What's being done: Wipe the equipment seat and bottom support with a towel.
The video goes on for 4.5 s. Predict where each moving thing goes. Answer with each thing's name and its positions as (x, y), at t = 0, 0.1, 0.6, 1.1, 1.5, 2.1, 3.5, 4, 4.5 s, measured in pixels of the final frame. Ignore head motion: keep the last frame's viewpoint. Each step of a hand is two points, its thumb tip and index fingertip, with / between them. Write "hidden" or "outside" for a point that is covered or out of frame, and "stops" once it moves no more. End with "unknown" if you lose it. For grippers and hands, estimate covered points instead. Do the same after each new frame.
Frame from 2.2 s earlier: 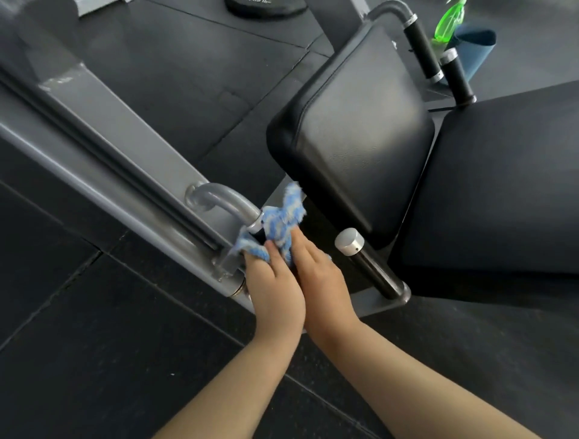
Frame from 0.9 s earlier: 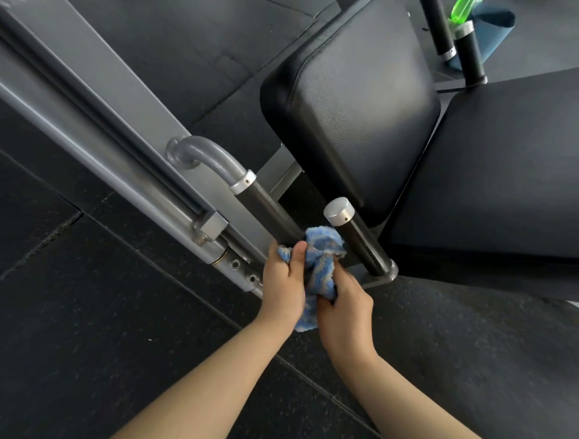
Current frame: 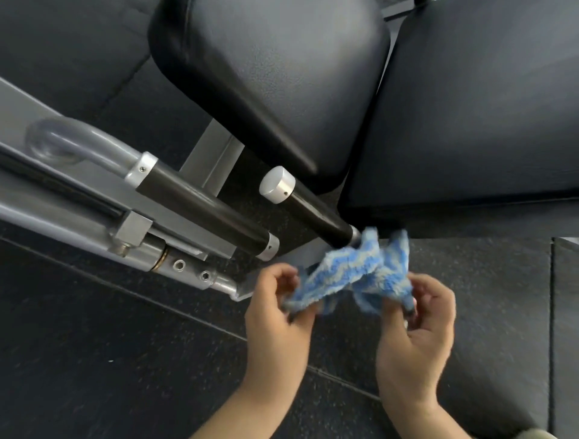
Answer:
blue and white zigzag towel: (355, 272) (347, 246) (348, 244) (324, 268) (293, 250) (270, 276) (97, 223) (100, 206) (104, 190)
left hand: (318, 292)/(305, 272) (325, 273)/(308, 245) (320, 254)/(336, 244) (262, 273)/(259, 262) (343, 248)/(331, 229) (270, 285)/(257, 252) (123, 226)/(15, 187) unknown
right hand: (384, 291)/(405, 270) (358, 264)/(380, 238) (351, 257)/(352, 235) (349, 275)/(372, 246) (331, 258)/(319, 258) (279, 285)/(261, 273) (141, 226)/(155, 202) unknown

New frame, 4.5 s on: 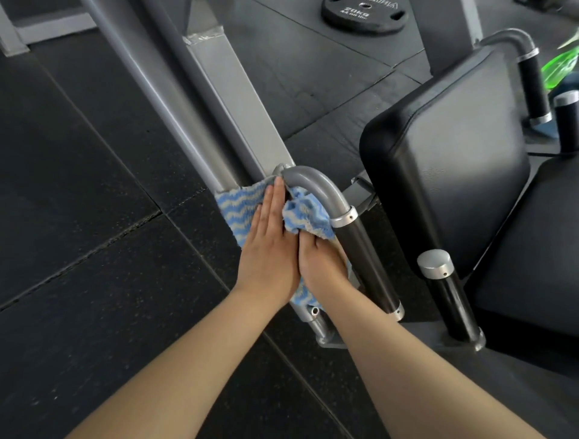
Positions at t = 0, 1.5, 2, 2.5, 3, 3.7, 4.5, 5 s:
blue and white zigzag towel: (288, 215) (300, 283) (281, 285) (287, 311) (296, 321) (316, 323) (273, 282) (259, 219)
left hand: (300, 232)/(287, 181) (301, 302)/(304, 284) (281, 295)/(289, 288) (275, 328)/(266, 331) (261, 302)/(261, 309) (300, 314)/(316, 317) (258, 273)/(270, 269) (242, 225)/(254, 220)
right hand: (295, 224)/(300, 217) (279, 293)/(323, 258) (284, 313)/(284, 295) (325, 316)/(316, 295) (340, 339)/(334, 314) (324, 351)/(330, 306) (282, 307)/(275, 289) (245, 247)/(253, 205)

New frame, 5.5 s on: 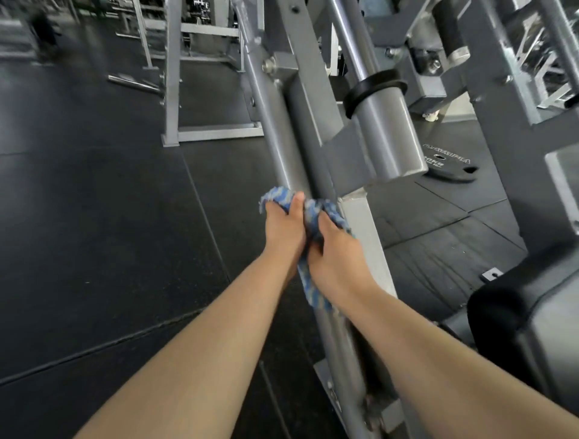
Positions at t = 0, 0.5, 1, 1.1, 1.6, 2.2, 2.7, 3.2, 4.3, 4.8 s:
blue and white zigzag towel: (311, 222) (319, 249) (301, 155) (297, 152) (298, 163) (300, 221) (318, 248) (329, 212) (361, 143) (374, 138)
left hand: (299, 192)/(289, 198) (308, 242)/(303, 246) (299, 142)/(270, 146) (299, 144)/(271, 149) (300, 153)/(273, 156) (291, 177)/(283, 192) (304, 196)/(302, 207) (340, 204)/(324, 202) (373, 116)/(360, 96) (392, 126)/(392, 111)
right hand: (316, 237)/(317, 215) (308, 289)/(339, 234) (281, 197)/(302, 151) (285, 192)/(308, 149) (298, 199)/(302, 181) (302, 222)/(303, 193) (336, 249)/(316, 238) (343, 219)/(348, 219) (401, 134)/(417, 110) (387, 120)/(381, 117)

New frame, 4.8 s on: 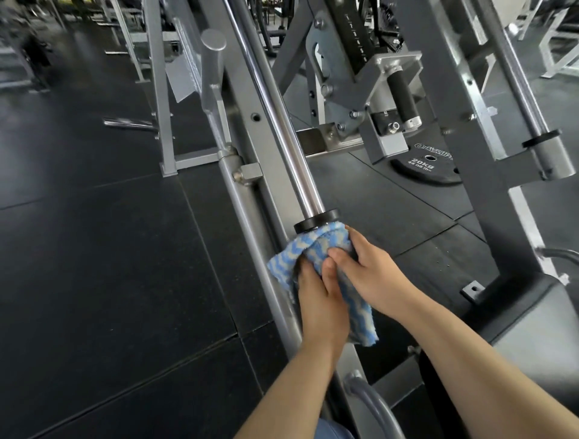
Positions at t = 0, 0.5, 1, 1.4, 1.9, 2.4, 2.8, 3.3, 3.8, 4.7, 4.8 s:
blue and white zigzag towel: (319, 258) (317, 213) (314, 203) (309, 201) (284, 158) (262, 96) (239, 41) (235, 28) (283, 174) (223, 162) (200, 119)
left hand: (331, 253)/(329, 242) (324, 227)/(291, 205) (280, 198)/(291, 213) (296, 173)/(307, 171) (291, 181)/(289, 190) (259, 92)/(270, 71) (217, 45)/(221, 34) (218, 46)/(219, 36) (230, 85)/(216, 52) (204, 186)/(183, 168) (185, 142)/(155, 123)
right hand: (329, 243)/(330, 226) (338, 204)/(374, 164) (359, 167)/(347, 176) (279, 157)/(298, 161) (273, 166)/(294, 156) (258, 87)/(270, 81) outside (224, 27)/(222, 20) (283, 188)/(296, 166) (236, 153)/(238, 85) (233, 103)/(229, 26)

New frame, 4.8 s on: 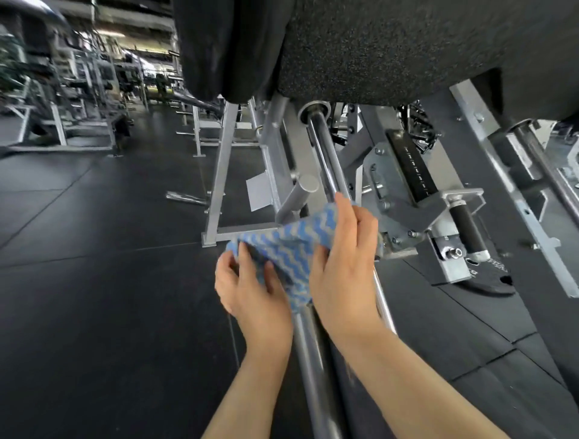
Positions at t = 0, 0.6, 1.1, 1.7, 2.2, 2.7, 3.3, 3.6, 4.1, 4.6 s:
blue and white zigzag towel: (289, 253) (299, 216) (282, 194) (285, 221) (294, 221) (312, 232) (304, 229) (304, 216) (313, 198) (333, 202)
left hand: (265, 266)/(241, 244) (299, 206)/(297, 194) (287, 195)/(263, 199) (279, 188)/(304, 197) (232, 209)/(213, 199) (297, 187)/(307, 190) (297, 215)/(294, 189) (295, 207)/(296, 194) (275, 210)/(274, 177) (314, 192)/(312, 172)
right hand: (325, 245)/(341, 193) (285, 192)/(289, 169) (277, 183)/(287, 126) (286, 185)/(289, 204) (330, 133)/(342, 137) (297, 186)/(289, 178) (299, 208)/(303, 192) (314, 197)/(308, 181) (320, 220)/(334, 198) (310, 233)/(359, 182)

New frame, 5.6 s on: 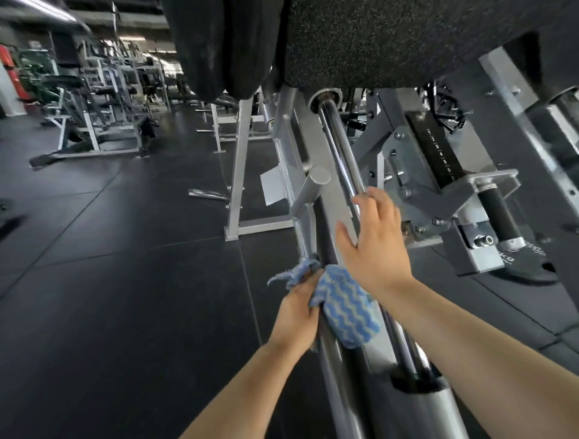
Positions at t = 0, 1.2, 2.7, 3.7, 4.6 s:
blue and white zigzag towel: (337, 299) (325, 277) (521, 242) (328, 151) (346, 199)
left hand: (317, 290)/(331, 269) (313, 306)/(313, 290) (520, 253)/(525, 229) (312, 141)/(301, 128) (318, 160)/(320, 133)
right hand: (340, 221)/(353, 202) (323, 315)/(311, 269) (521, 266)/(516, 251) (338, 130)/(343, 130) (336, 169)/(349, 177)

